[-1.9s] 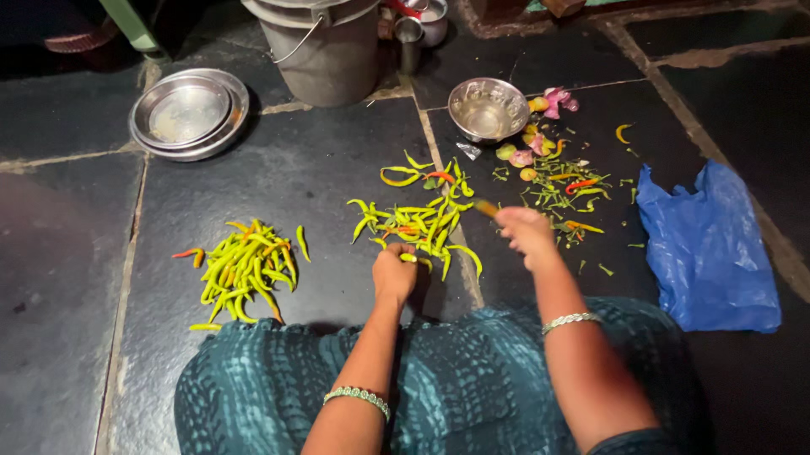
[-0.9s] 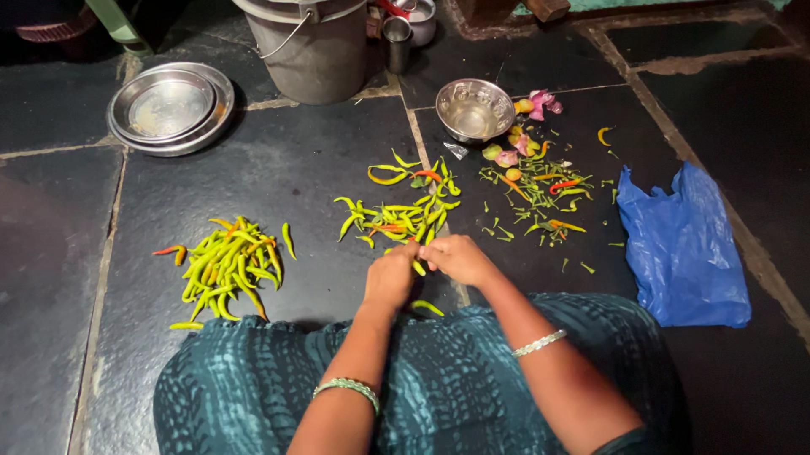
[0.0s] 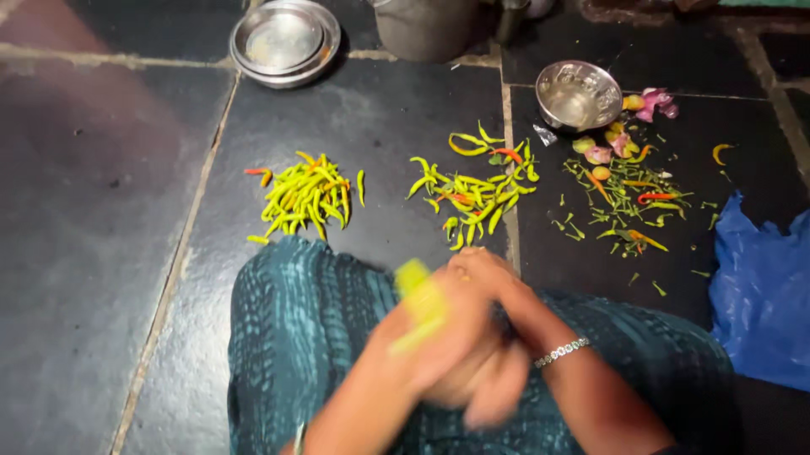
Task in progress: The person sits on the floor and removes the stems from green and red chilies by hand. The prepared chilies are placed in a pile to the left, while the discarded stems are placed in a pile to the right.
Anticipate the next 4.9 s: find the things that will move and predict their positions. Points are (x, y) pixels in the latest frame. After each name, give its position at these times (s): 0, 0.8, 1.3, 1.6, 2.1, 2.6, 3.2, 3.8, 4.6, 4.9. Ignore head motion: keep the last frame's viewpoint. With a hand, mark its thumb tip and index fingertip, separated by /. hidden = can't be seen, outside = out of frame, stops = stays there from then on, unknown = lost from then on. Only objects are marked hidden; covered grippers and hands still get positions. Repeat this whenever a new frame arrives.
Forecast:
bunch of green chilies: (419, 301) (521, 454) (321, 377) (456, 224) (460, 236) (420, 195) (448, 217) (447, 217) (432, 204) (442, 213)
left hand: (523, 315)/(529, 320) (425, 295)/(452, 287) (476, 225)/(492, 220) (474, 203)/(464, 202) (468, 225)/(473, 211) (436, 194)/(434, 192) (459, 216)/(455, 205) (451, 219)/(450, 203) (444, 202)/(441, 201) (453, 223)/(454, 222)
right hand: (456, 276)/(451, 269) (464, 258)/(463, 248) (474, 233)/(470, 228) (487, 210)/(476, 208) (486, 202)/(475, 215) (537, 195)/(542, 187) (467, 196)/(466, 193) (514, 196)/(511, 204) (461, 216)/(458, 217) (453, 213)/(455, 212)

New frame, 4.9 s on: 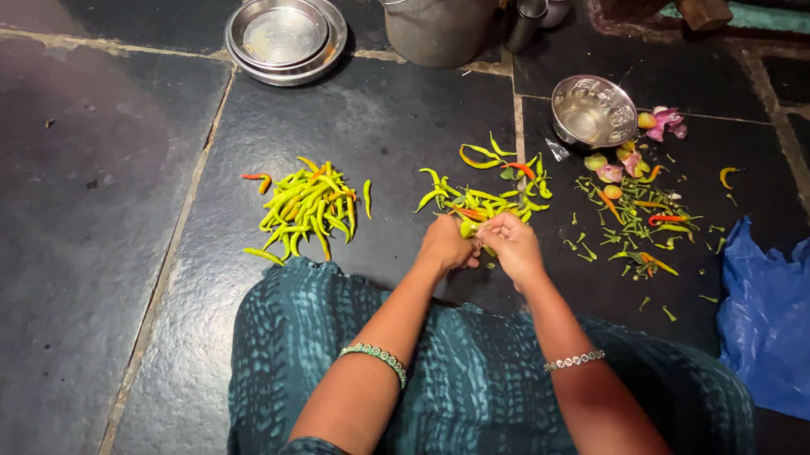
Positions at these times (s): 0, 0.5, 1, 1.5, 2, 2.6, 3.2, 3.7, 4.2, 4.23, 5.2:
bunch of green chilies: (467, 229) (437, 209) (480, 247) (464, 222) (327, 165) (323, 186) hidden hidden hidden hidden hidden
bunch of green chilies: hidden hidden hidden hidden hidden hidden (489, 226) (497, 241) (450, 177) (448, 175) (434, 169)
left hand: (478, 240)/(478, 239) (459, 215)/(459, 209) (472, 236)/(486, 220) (484, 226)/(488, 226) (323, 168)/(320, 166) (339, 191)/(315, 172) (487, 236)/(480, 244) (488, 242)/(488, 235) (461, 179)/(452, 186) (459, 178)/(451, 185) (442, 170)/(443, 171)
right hand: (479, 230)/(481, 229) (568, 218)/(551, 209) (491, 245)/(491, 238) (501, 224)/(506, 222) (546, 242)/(557, 229) (503, 237)/(521, 231) (514, 219)/(502, 209) (503, 225)/(502, 236) (561, 189)/(563, 180) (551, 186)/(556, 174) (469, 183)/(476, 175)

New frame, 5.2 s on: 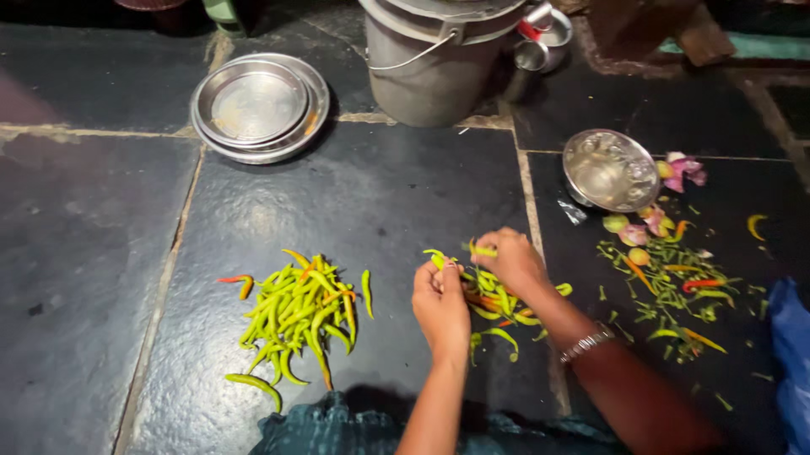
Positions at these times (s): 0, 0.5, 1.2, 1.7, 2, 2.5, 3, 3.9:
bunch of green chilies: (439, 262) (476, 285) (517, 315) (532, 337) (493, 291) (486, 291) (526, 314) (512, 297)
left hand: (449, 264)/(450, 263) (492, 283)/(486, 281) (534, 320)/(538, 324) (529, 338)/(535, 330) (509, 294)/(505, 294) (500, 297)/(499, 281) (540, 321)/(542, 301) (533, 301)/(530, 290)
right hand: (475, 259)/(482, 247) (561, 294)/(565, 273) (549, 309)/(540, 294) (535, 306)/(538, 318) (683, 297)/(645, 274) (542, 299)/(543, 291) (556, 291)/(545, 287) (546, 299)/(535, 285)

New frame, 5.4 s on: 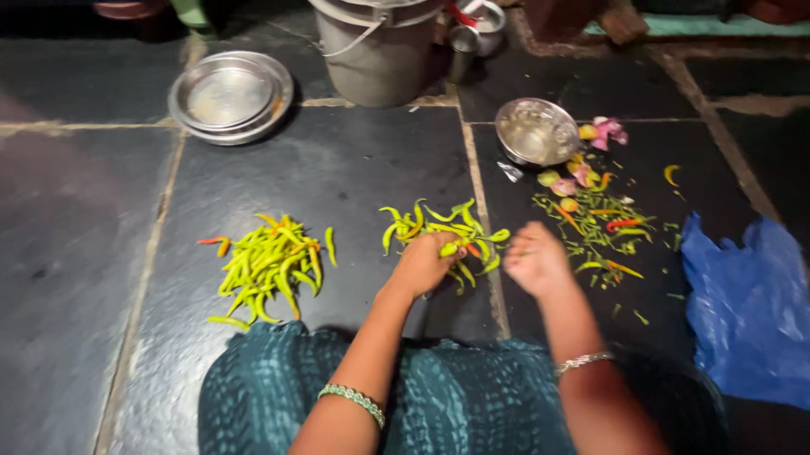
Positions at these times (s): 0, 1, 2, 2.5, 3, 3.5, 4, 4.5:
bunch of green chilies: (449, 249) (303, 227) hidden hidden hidden hidden hidden hidden
bunch of green chilies: hidden hidden (478, 282) (471, 281) (475, 280) (484, 283) (435, 254) (389, 228)
left hand: (464, 252)/(460, 239) (323, 240)/(319, 226) (485, 267)/(491, 275) (480, 261)/(482, 274) (486, 261)/(493, 268) (496, 264)/(500, 276) (447, 235)/(457, 241) (411, 221)/(413, 220)
right hand: (531, 227)/(531, 237) (483, 282)/(490, 278) (496, 249)/(485, 251) (489, 254)/(493, 253) (519, 240)/(498, 240) (507, 246)/(495, 255) (590, 238)/(616, 220) (517, 252)/(515, 247)

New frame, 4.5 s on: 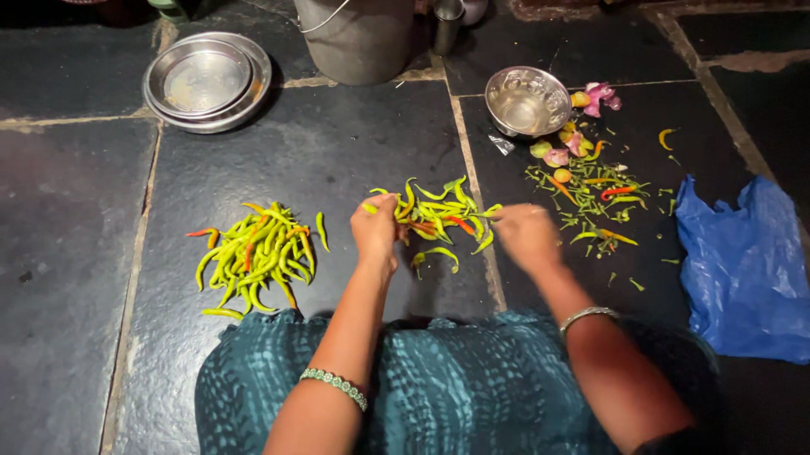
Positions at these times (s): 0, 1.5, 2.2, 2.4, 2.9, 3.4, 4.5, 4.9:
red chili: (461, 224) (461, 224) (461, 224) (461, 224) (466, 226) (447, 228) (489, 192) (625, 198)
slender orange-red chili: (423, 226) (423, 226) (423, 226) (423, 226) (423, 226) (423, 226) (423, 226) (424, 251)
bunch of green chilies: (370, 207) (445, 241) (427, 220) (399, 210) hidden hidden (408, 214) (370, 209)
left hand: (391, 199)/(393, 198) (462, 246)/(456, 253) (443, 219)/(438, 220) (416, 207)/(405, 204) (435, 223)/(431, 201) (433, 223)/(433, 193) (432, 206)/(434, 204) (387, 195)/(389, 196)
right hand: (500, 223)/(498, 219) (461, 219)/(461, 233) (515, 199)/(514, 200) (544, 203)/(561, 193) (466, 221)/(463, 219) (455, 226)/(457, 242) (507, 207)/(502, 203) (445, 262)/(442, 249)

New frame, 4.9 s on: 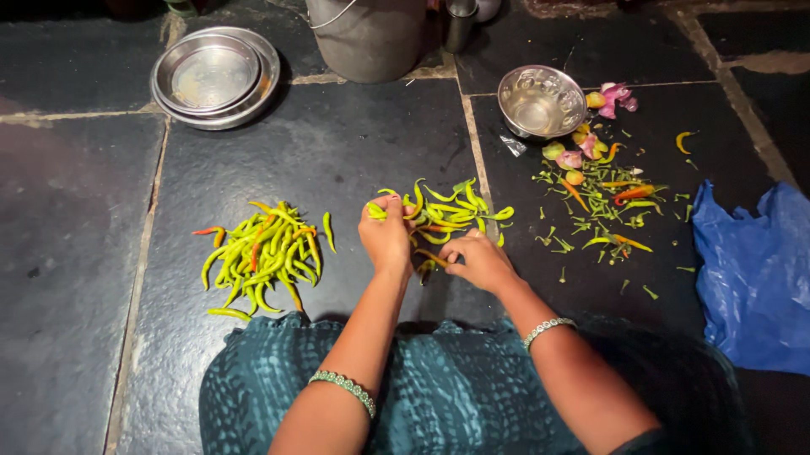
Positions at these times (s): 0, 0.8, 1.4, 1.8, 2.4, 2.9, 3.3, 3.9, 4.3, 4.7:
slender orange-red chili: (433, 258) (557, 170) stops
bunch of green chilies: (376, 211) (376, 213) (432, 242) (482, 267) (321, 198) (250, 229) hidden hidden hidden hidden
short green chili: hidden hidden hidden hidden (431, 275) (431, 275) (461, 256) (463, 259) (479, 267) (445, 241)
left hand: (394, 197)/(396, 199) (394, 199)/(396, 198) (470, 252)/(476, 236) (508, 273)/(498, 270) (340, 191)/(341, 198) (256, 237)/(243, 239) (441, 255)/(419, 238) (469, 270)/(460, 261) (484, 277)/(478, 268) (447, 250)/(440, 226)
right hand: (452, 265)/(449, 252) (447, 236)/(445, 222) (500, 249)/(497, 248) (517, 245)/(512, 264) (613, 233)/(601, 234) (472, 274)/(458, 250) (462, 253)/(460, 249) (474, 243)/(468, 246) (475, 245)/(470, 261) (593, 203)/(586, 215)

